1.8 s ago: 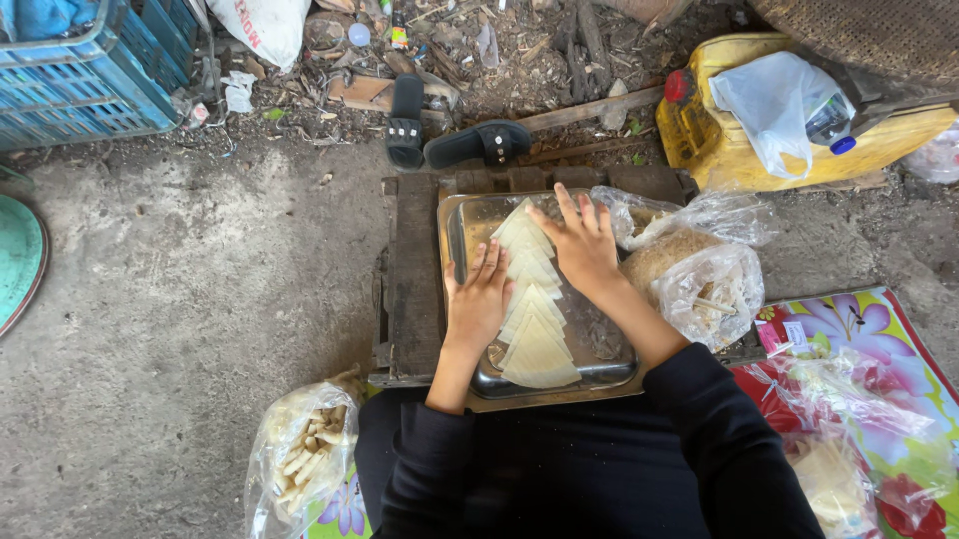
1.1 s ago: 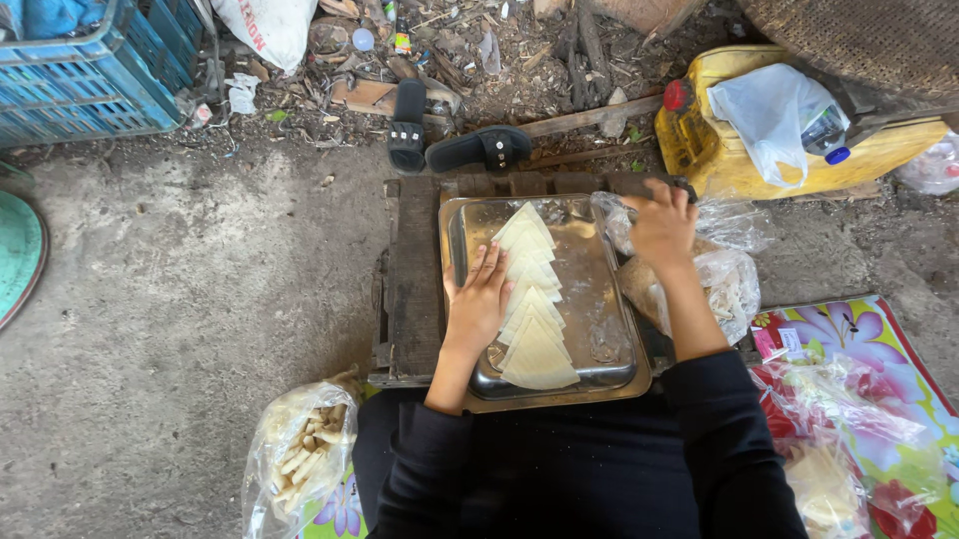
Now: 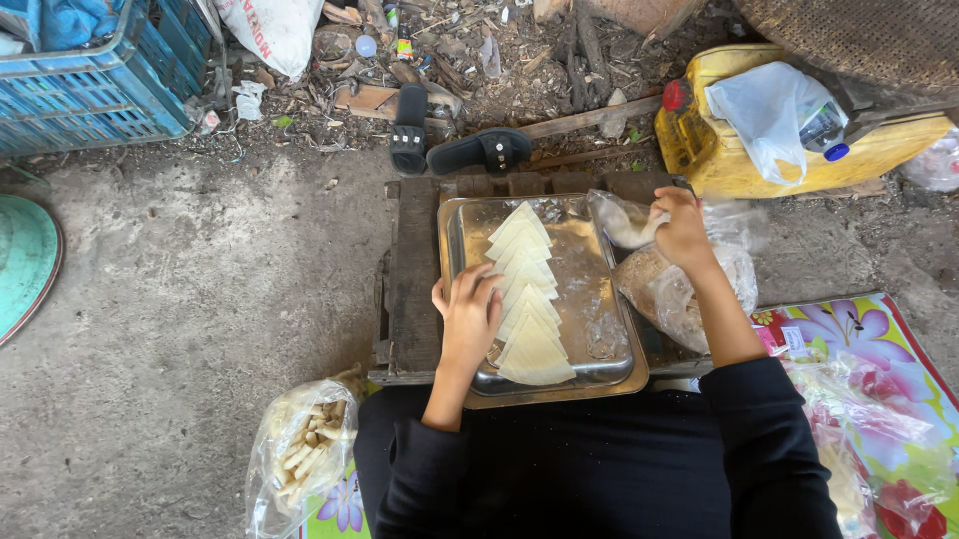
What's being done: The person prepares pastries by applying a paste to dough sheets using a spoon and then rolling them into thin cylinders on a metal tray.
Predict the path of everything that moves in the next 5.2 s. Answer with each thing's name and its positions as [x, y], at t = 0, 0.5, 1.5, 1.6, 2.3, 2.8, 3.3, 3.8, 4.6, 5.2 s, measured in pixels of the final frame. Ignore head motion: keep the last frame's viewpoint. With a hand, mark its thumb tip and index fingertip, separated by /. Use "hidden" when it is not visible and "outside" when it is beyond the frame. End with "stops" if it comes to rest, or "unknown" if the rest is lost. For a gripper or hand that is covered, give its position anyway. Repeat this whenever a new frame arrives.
left hand: [499, 295]/[502, 279] [514, 332]/[506, 306] [514, 333]/[507, 308] [514, 333]/[508, 307] [511, 332]/[509, 309] [511, 332]/[508, 308] [511, 330]/[508, 307] [518, 346]/[507, 316] stops
right hand: [666, 225]/[652, 215] [582, 314]/[520, 282] [564, 277]/[523, 249] [569, 295]/[517, 287] [652, 252]/[636, 251] [650, 258]/[638, 259] [640, 287]/[606, 289] [574, 333]/[546, 297] [573, 321]/[528, 294] [577, 313]/[520, 290]

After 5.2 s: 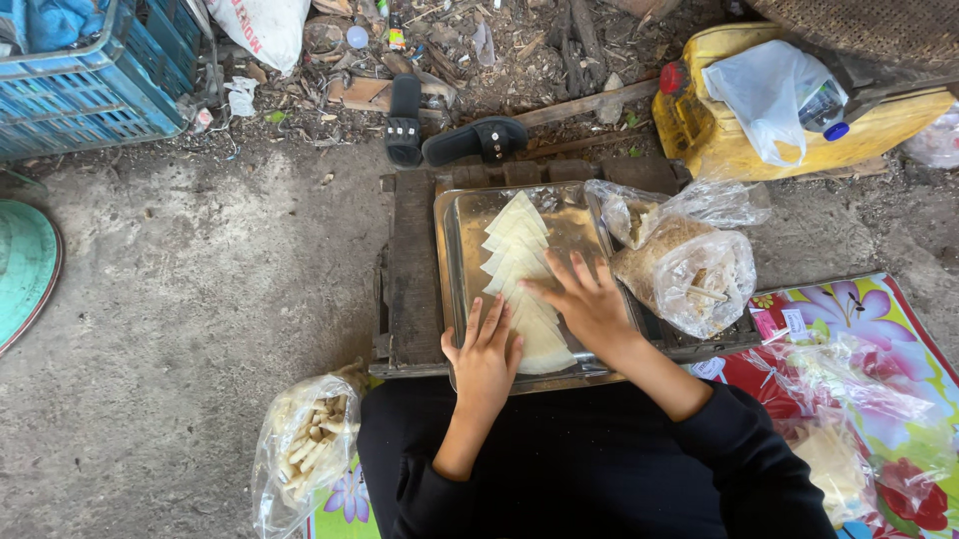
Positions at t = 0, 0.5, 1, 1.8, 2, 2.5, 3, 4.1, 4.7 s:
small pale plastic spoon: [706, 292] [706, 292] [706, 292] [708, 285] [708, 283] [696, 288] [706, 310] [557, 356] [726, 308]
left hand: [519, 336]/[507, 309] [519, 336]/[506, 307] [511, 335]/[506, 306] [510, 375]/[511, 337] [511, 377]/[513, 343] [515, 366]/[506, 342] [511, 362]/[496, 339] [519, 367]/[514, 347] [526, 369]/[527, 355]
right hand: [576, 302]/[519, 280] [591, 276]/[551, 234] [612, 363]/[591, 326] [696, 292]/[698, 284] [720, 293]/[716, 286] [711, 293]/[706, 288] [737, 325]/[727, 320] [597, 377]/[592, 369] [748, 333]/[742, 328]

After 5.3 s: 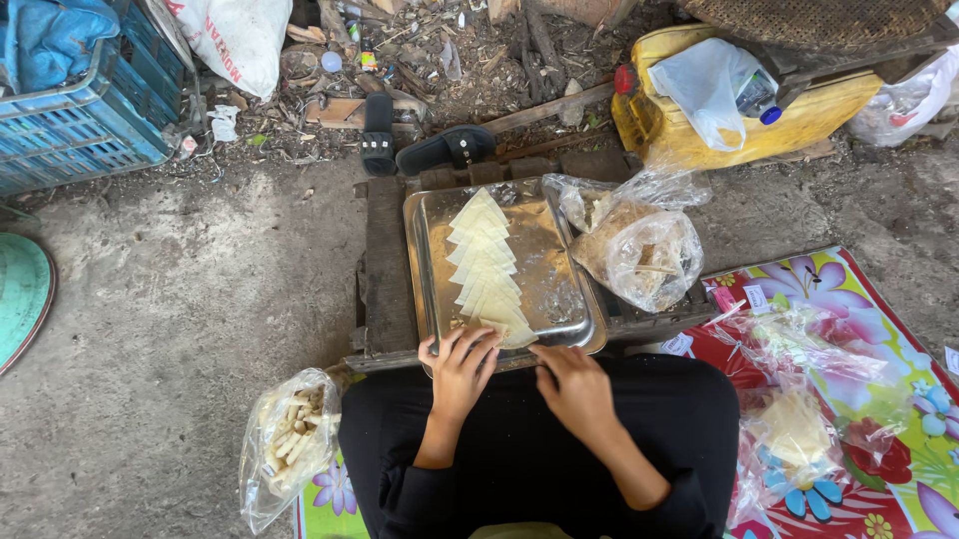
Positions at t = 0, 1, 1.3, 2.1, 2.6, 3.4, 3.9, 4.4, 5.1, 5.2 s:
triangular dough sheet: [505, 325] [490, 313] [490, 315] [493, 310] [490, 304] [487, 297] [489, 287] [473, 269] [304, 415] hidden
left hand: [498, 349]/[495, 336] [489, 321]/[482, 312] [490, 328]/[486, 323] [487, 323]/[491, 315] [488, 314]/[488, 309] [486, 311]/[483, 296] [488, 305]/[482, 283] [470, 278]/[466, 271] [329, 407]/[307, 399] [319, 407]/[301, 405]
right hand: [544, 365]/[538, 344] [501, 319]/[503, 314] [499, 327]/[507, 321] [500, 329]/[504, 318] [500, 314]/[502, 307] [501, 304]/[499, 297] [509, 314]/[504, 294] [503, 330]/[502, 322] [668, 278]/[684, 255] [679, 282]/[693, 263]

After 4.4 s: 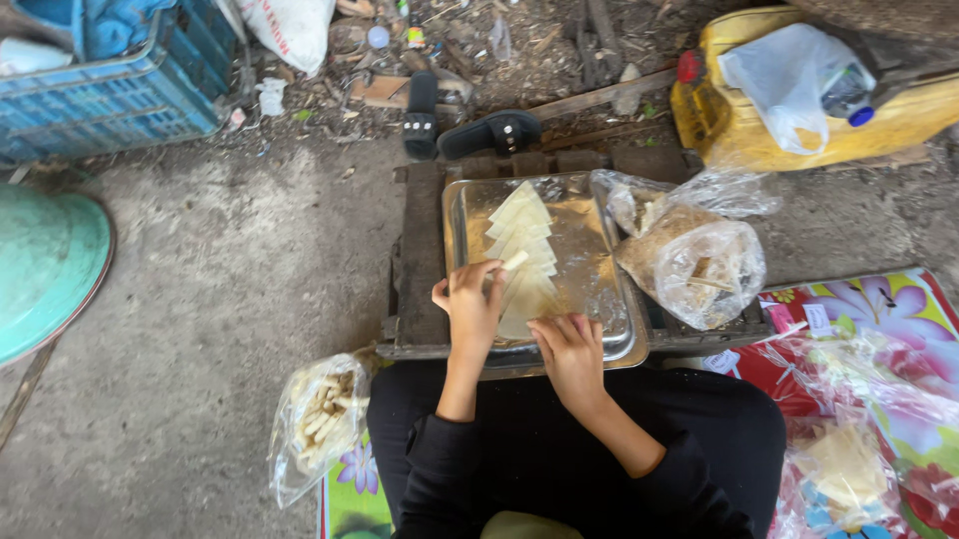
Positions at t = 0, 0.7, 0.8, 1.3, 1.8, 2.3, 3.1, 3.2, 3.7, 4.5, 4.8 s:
small pale plastic spoon: [710, 283] [710, 283] [710, 283] [710, 279] [708, 291] [696, 285] [562, 323] [557, 324] [554, 320] [733, 298] [720, 288]
triangular dough sheet: [509, 264] [328, 391] hidden hidden hidden hidden hidden hidden hidden hidden hidden
left hand: [505, 274]/[501, 266] [352, 386]/[333, 375] [343, 384]/[327, 380] [424, 368]/[413, 353] [510, 339]/[494, 318] [503, 341]/[498, 329] [515, 346]/[512, 341] [513, 345]/[510, 339] [515, 348]/[511, 341] [510, 347]/[507, 344] [521, 333]/[518, 327]
right hand: [535, 332]/[534, 323] [722, 296]/[744, 274] [734, 301]/[753, 283] [729, 284]/[731, 281] [734, 298]/[725, 291] [713, 289]/[707, 280] [602, 340]/[596, 329] [596, 346]/[591, 334] [592, 350]/[585, 337] [764, 331]/[761, 325] [710, 320]/[710, 293]

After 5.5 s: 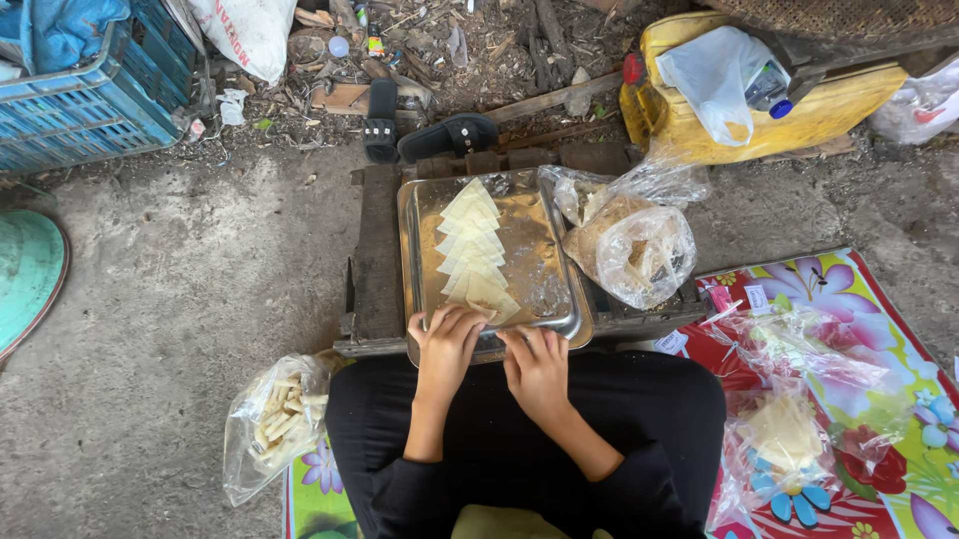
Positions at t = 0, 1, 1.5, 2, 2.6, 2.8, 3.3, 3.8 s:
triangular dough sheet: [490, 302] [482, 303] [483, 295] [484, 295] [483, 293] [484, 292] [481, 289] [480, 286]
left hand: [482, 324]/[482, 319] [476, 308]/[474, 303] [478, 305]/[478, 298] [478, 297]/[478, 298] [481, 305]/[480, 293] [481, 301]/[479, 294] [480, 301]/[478, 282] [479, 301]/[477, 282]
right hand: [509, 348]/[503, 333] [489, 305]/[497, 301] [485, 301]/[494, 298] [489, 303]/[495, 298] [489, 298]/[490, 292] [487, 306]/[489, 293] [487, 297]/[489, 288] [487, 286]/[488, 281]

